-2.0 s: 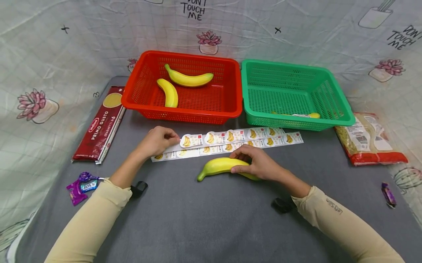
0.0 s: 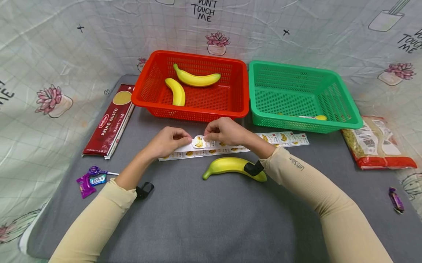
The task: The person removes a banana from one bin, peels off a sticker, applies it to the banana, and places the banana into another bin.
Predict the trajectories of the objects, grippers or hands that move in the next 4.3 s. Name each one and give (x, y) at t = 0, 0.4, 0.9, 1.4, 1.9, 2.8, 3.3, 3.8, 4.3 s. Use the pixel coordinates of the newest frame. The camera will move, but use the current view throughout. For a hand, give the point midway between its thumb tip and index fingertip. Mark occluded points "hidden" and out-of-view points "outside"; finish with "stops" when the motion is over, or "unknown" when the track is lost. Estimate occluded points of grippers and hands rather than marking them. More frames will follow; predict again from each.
white banana label sticker: (202, 142) (202, 141) (207, 139) (206, 140) (209, 142) (214, 140) (226, 145) (240, 161) (237, 161)
left hand: (189, 142) (190, 141) (187, 141) (187, 135) (202, 137) (207, 140) (219, 144) (232, 159) (232, 158)
right hand: (205, 140) (205, 138) (208, 137) (208, 137) (209, 138) (224, 147) (236, 151) (249, 168) (247, 168)

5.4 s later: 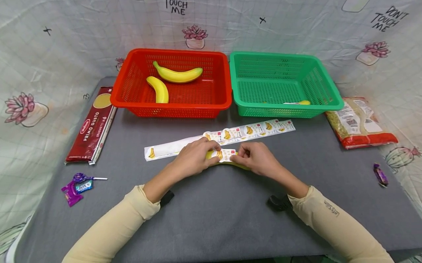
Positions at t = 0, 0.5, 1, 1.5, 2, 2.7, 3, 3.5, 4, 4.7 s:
greenish-yellow banana: (225, 159) (225, 157) (224, 158) (224, 158) (224, 158) (224, 158) (225, 152) (253, 90) (291, 70) (279, 87)
white banana label sticker: (226, 155) (225, 155) (225, 155) (225, 155) (225, 155) (225, 156) (226, 149) (255, 87) (294, 66) (282, 83)
left hand: (219, 156) (219, 155) (218, 156) (217, 156) (218, 155) (218, 155) (218, 149) (246, 87) (286, 64) (275, 78)
right hand: (235, 160) (227, 157) (228, 157) (238, 144) (343, 83) (338, 100) (338, 100) (339, 100) (341, 101) (344, 105)

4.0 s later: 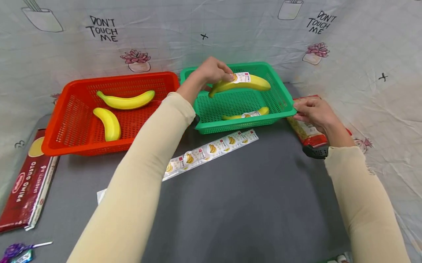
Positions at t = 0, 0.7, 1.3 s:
greenish-yellow banana: (240, 81) (237, 95) hidden
white banana label sticker: (241, 77) (238, 93) hidden
left hand: (232, 76) (230, 88) unknown

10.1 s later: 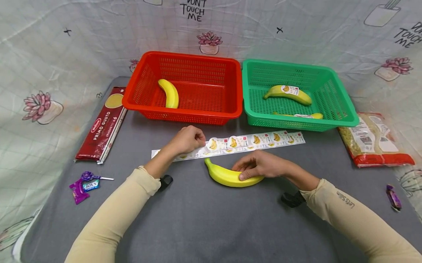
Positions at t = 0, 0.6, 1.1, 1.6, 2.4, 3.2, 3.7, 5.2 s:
white banana label sticker: (218, 144) (220, 143) (221, 142) (222, 143) (222, 144) (221, 143) (225, 143) (230, 144)
left hand: (202, 144) (205, 142) (206, 141) (207, 141) (208, 142) (205, 142) (216, 138) (222, 148)
right hand: (235, 175) (234, 176) (236, 171) (234, 139) (226, 141) (227, 141) (229, 141) (239, 152)

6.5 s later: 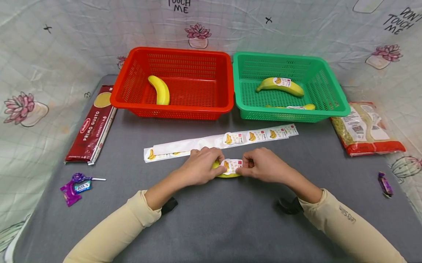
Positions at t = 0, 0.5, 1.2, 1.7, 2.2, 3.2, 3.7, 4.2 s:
bright yellow banana: (229, 170) (229, 171) (230, 168) (230, 169) (229, 169) (231, 167) (231, 167) (233, 160)
right hand: (241, 172) (241, 172) (241, 171) (231, 169) (235, 168) unknown

